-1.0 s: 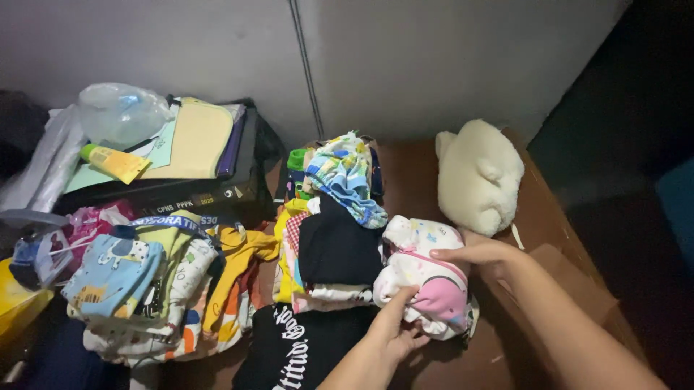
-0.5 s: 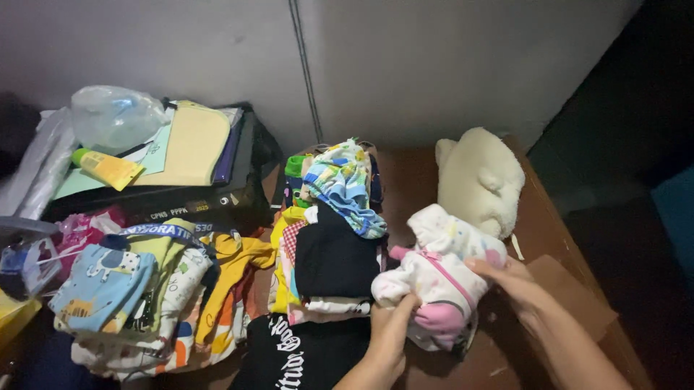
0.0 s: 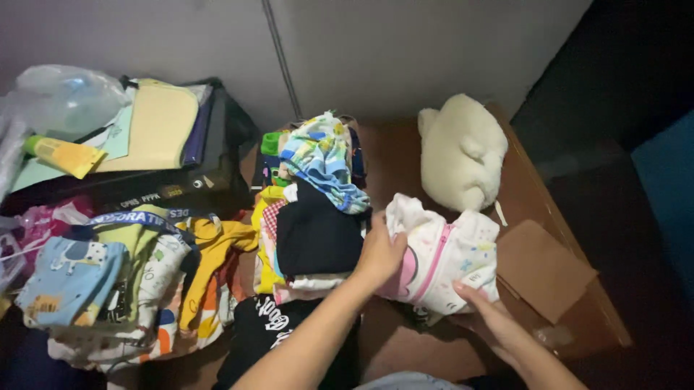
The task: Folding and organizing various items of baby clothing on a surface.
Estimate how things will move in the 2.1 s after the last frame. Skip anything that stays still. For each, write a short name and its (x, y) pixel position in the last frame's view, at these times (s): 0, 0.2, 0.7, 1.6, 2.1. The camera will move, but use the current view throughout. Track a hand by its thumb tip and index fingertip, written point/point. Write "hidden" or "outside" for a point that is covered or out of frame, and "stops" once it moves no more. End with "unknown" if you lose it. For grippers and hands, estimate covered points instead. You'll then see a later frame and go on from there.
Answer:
white and pink zip-up baby garment: (439, 260) (454, 255) (429, 268) (417, 244) (411, 247)
left hand: (402, 233)/(385, 211) (416, 221)/(414, 198) (402, 245)/(390, 228) (414, 263)/(405, 217) (408, 278)/(391, 227)
right hand: (460, 287)/(455, 276) (466, 298)/(460, 279) (442, 290)/(455, 277) (446, 262)/(465, 236) (432, 263)/(449, 233)

